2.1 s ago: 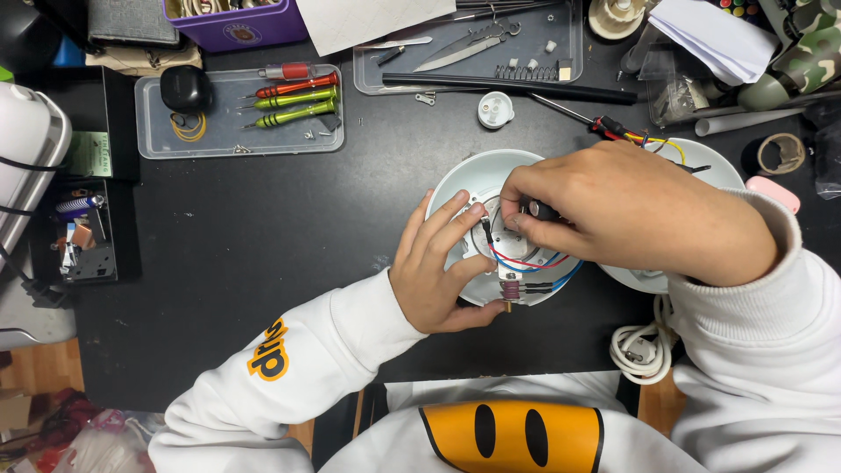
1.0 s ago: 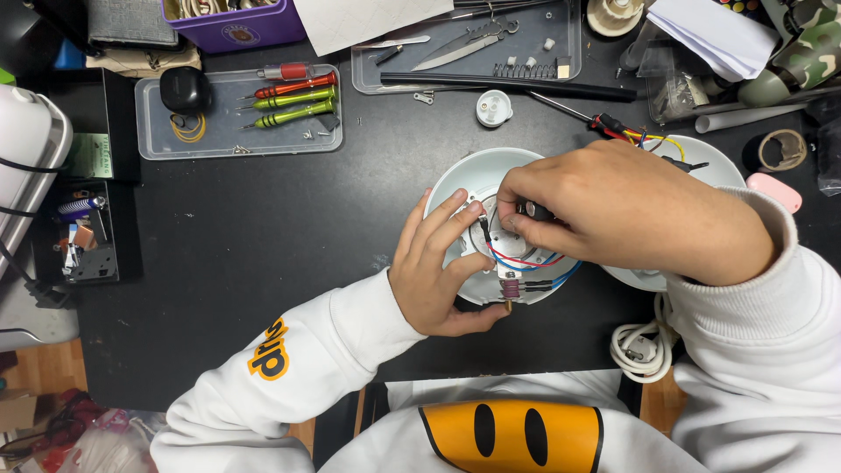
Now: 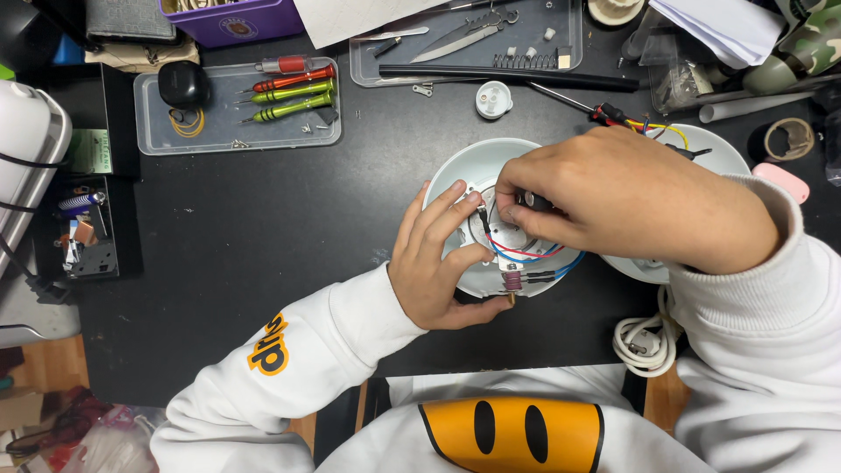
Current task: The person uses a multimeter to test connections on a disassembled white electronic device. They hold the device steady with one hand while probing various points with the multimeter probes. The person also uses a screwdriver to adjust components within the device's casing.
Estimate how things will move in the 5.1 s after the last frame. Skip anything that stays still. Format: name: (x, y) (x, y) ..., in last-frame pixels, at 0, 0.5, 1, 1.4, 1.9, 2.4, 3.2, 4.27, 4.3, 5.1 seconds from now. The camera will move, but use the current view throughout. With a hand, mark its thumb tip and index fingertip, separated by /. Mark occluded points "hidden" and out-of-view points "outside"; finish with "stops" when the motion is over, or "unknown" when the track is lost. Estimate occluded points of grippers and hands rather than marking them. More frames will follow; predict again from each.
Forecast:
black pen-style screwdriver with green light: (537, 201) (537, 195) (534, 193) (540, 229) (530, 261) (556, 229) (580, 192) (586, 206) (585, 209) (568, 240)
left hand: (517, 296)/(489, 253) (521, 303)/(489, 253) (516, 295)/(488, 250) (471, 282)/(445, 247) (475, 276)/(467, 276) (459, 273)/(455, 263) (477, 307)/(490, 304) (388, 143)/(388, 148) (390, 143)/(388, 151) (394, 155)/(400, 149)
right hand: (516, 211)/(530, 213) (511, 208)/(534, 210) (516, 207)/(529, 207) (510, 233)/(515, 238) (492, 274)/(478, 267) (562, 243)/(514, 242) (523, 226)/(580, 151) (516, 263)/(586, 176) (520, 273)/(586, 180) (536, 268)/(524, 231)

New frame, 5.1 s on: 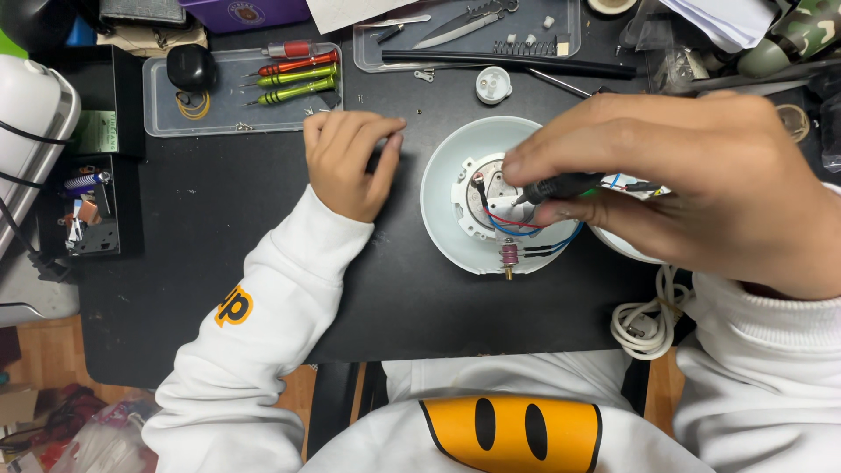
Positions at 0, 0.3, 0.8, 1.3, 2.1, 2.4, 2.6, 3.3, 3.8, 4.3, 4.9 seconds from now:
black pen-style screwdriver with green light: (562, 187) (562, 181) (552, 178) (553, 176) (558, 175) (559, 177) (552, 173) (555, 165) (552, 162) (550, 178) (548, 161)
left hand: (394, 132)/(401, 127) (439, 240)/(441, 222) (507, 279)/(507, 258) (514, 275)/(515, 253) (508, 272)/(513, 253) (506, 272)/(511, 253) (508, 275)/(511, 253) (508, 274)/(511, 254) stops
right hand: (531, 218)/(519, 178) (539, 253)/(514, 144) (563, 179)/(521, 155) (548, 177)/(526, 148) (557, 179)/(526, 155) (525, 178)/(520, 159) (530, 173)/(525, 153) (558, 155)/(523, 135) (531, 161)/(525, 135) (518, 183)/(518, 165) (531, 168)/(516, 147)

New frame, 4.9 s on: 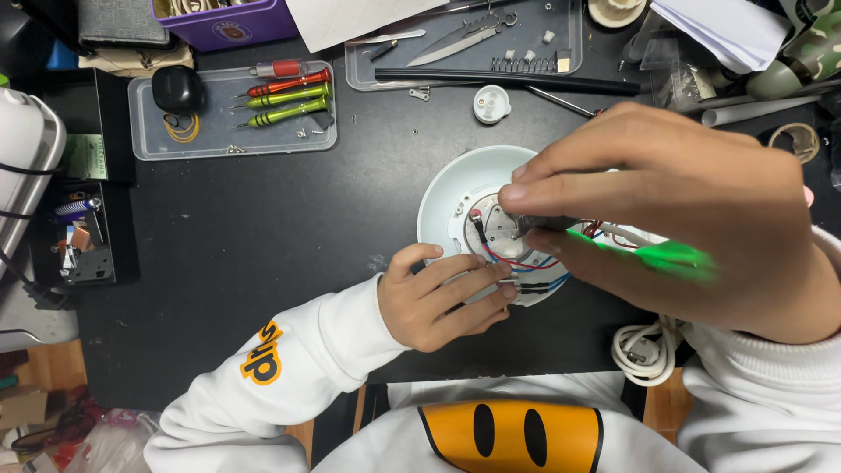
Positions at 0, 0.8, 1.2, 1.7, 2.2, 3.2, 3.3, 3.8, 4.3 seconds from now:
black pen-style screwdriver with green light: (547, 223) (548, 230) (549, 234) (548, 256) (550, 260) (540, 224) (546, 250) (710, 179) (708, 183)
right hand: (529, 227)/(512, 208) (534, 258)/(509, 240) (575, 238)/(513, 228) (516, 258)/(493, 249) (523, 257)/(498, 249) (537, 253)/(491, 253) (553, 259)/(511, 237) (539, 228)/(553, 235) (551, 235)/(559, 242)

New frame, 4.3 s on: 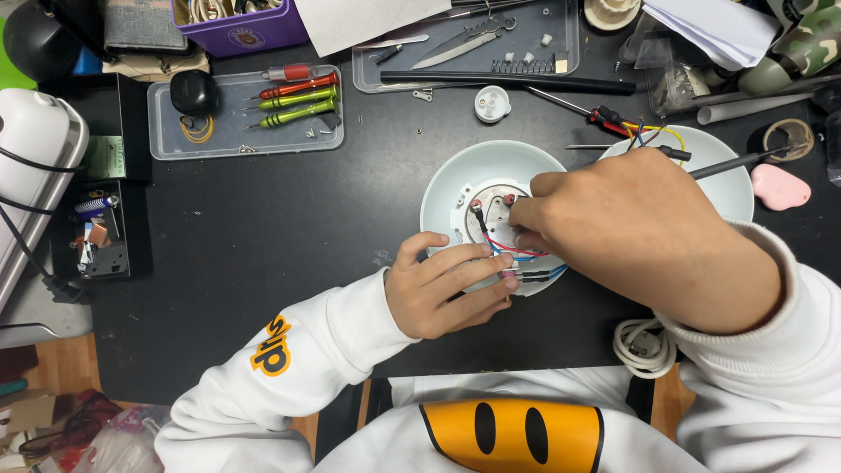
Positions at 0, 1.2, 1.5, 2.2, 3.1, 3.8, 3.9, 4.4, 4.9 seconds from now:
black pen-style screwdriver with green light: (703, 172) (567, 189) (561, 186) (550, 235) hidden (559, 223) (569, 210) (545, 217) (530, 206)
right hand: (552, 227)/(559, 233) (511, 229)/(553, 166) (504, 226)/(546, 164) (533, 222)/(504, 223) (520, 241)/(495, 231) (527, 232)/(509, 214) (508, 247)/(529, 175) (516, 234)/(536, 201) (541, 201)/(525, 177)

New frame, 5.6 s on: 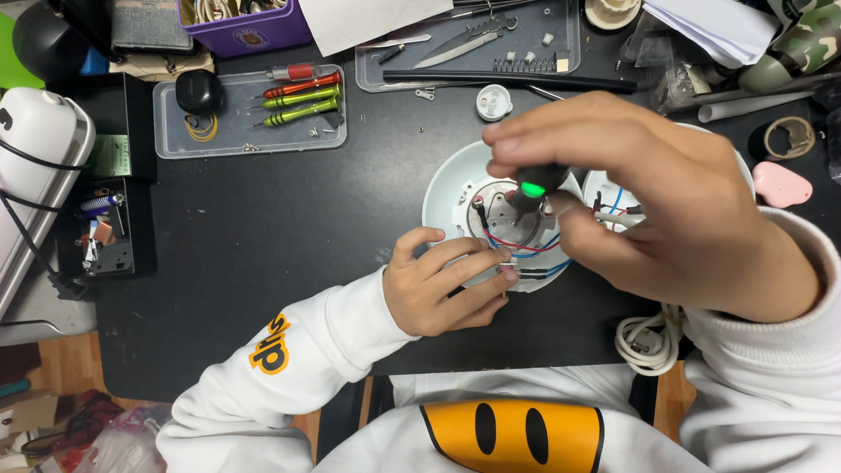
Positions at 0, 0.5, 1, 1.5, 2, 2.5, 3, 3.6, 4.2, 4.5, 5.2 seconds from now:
black pen-style screwdriver with green light: (539, 181) (610, 165) (701, 178) (685, 188) (684, 194) (684, 201) (680, 203) (678, 213) (616, 209) (646, 196) (567, 193)
right hand: (550, 179)/(514, 154) (642, 193)/(605, 158) (558, 217)/(567, 230) (567, 220)/(562, 238) (547, 217)/(553, 229) (554, 218)/(550, 228) (548, 217)/(550, 231) (549, 220)/(543, 235) (636, 229)/(557, 189) (584, 236)/(670, 156) (519, 243)/(568, 160)

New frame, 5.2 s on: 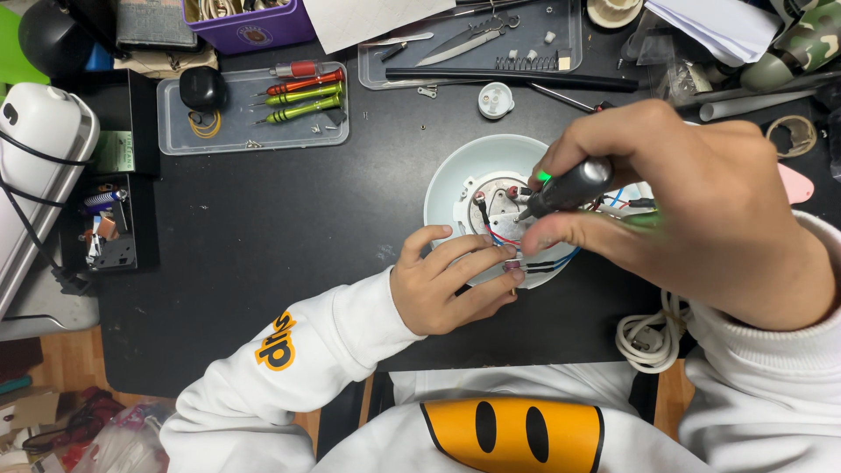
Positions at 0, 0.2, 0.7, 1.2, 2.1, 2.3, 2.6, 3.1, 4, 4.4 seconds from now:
black pen-style screwdriver with green light: (569, 188) (559, 208) (539, 210) (541, 230) (540, 220) (535, 208) (544, 199) (542, 203) stops
right hand: (521, 238)/(570, 155) (522, 240)/(523, 188) (539, 231)/(509, 197) (511, 241)/(500, 212) (519, 221)/(504, 201) (544, 224)/(512, 190) (572, 190)/(520, 176) (510, 247)/(511, 176) (539, 198)/(520, 168) (546, 203)/(521, 180)

